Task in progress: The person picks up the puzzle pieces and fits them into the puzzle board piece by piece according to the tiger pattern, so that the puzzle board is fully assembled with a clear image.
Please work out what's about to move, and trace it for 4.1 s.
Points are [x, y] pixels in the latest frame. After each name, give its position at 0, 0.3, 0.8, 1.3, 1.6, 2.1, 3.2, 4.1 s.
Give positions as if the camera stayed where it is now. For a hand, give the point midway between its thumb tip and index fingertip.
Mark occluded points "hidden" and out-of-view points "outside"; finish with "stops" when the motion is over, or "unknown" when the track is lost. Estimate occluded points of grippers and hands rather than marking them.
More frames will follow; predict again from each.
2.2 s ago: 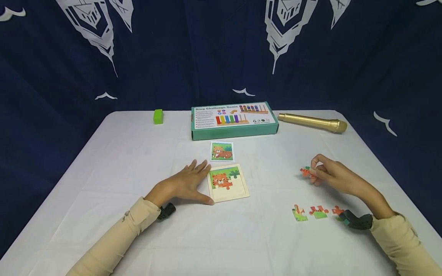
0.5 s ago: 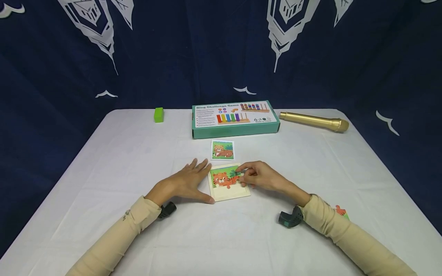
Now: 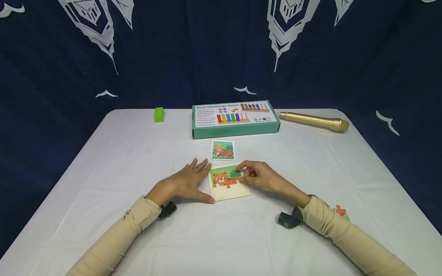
mostly light green corner puzzle piece: [300, 211] [300, 211] [300, 211] [300, 211] [300, 211] [299, 212] [276, 185] [224, 188]
right hand: [244, 176] [245, 179] [252, 176] [293, 186] [303, 206] [303, 209] [280, 184] [228, 190]

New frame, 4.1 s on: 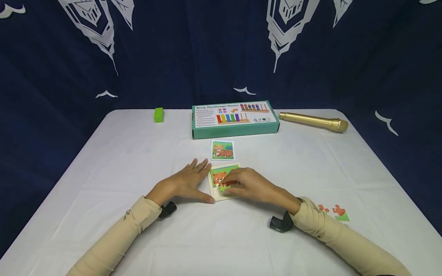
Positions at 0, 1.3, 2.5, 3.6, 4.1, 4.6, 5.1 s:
orange and light green edge puzzle piece: [323, 209] [323, 209] [323, 209] [323, 209] [318, 205] [308, 189] [275, 176]
right hand: [227, 190] [222, 194] [244, 188] [324, 210] [324, 206] [312, 189] [278, 177]

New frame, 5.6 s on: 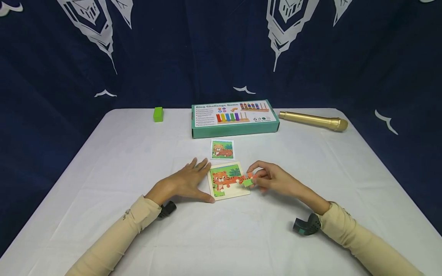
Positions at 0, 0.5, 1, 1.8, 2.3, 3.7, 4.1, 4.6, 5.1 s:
orange and light green edge puzzle piece: [248, 180] [235, 183] [229, 188] stops
right hand: [254, 177] [242, 180] [235, 184] [236, 185] [235, 185] [239, 192] [239, 191] [240, 196] [264, 186]

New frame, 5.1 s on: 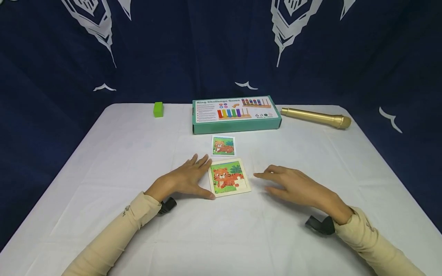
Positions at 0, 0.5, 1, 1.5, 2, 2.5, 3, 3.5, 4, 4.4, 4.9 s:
orange and green corner puzzle piece: [343, 211] [343, 211] [343, 211] [343, 208] [325, 190] [284, 170] [264, 172] [255, 176] [245, 181] [242, 183] [240, 183]
right hand: [265, 184] [326, 198] [339, 204] [345, 207] [326, 186] [289, 167] [272, 170] [263, 173] [254, 178] [251, 181] [250, 182]

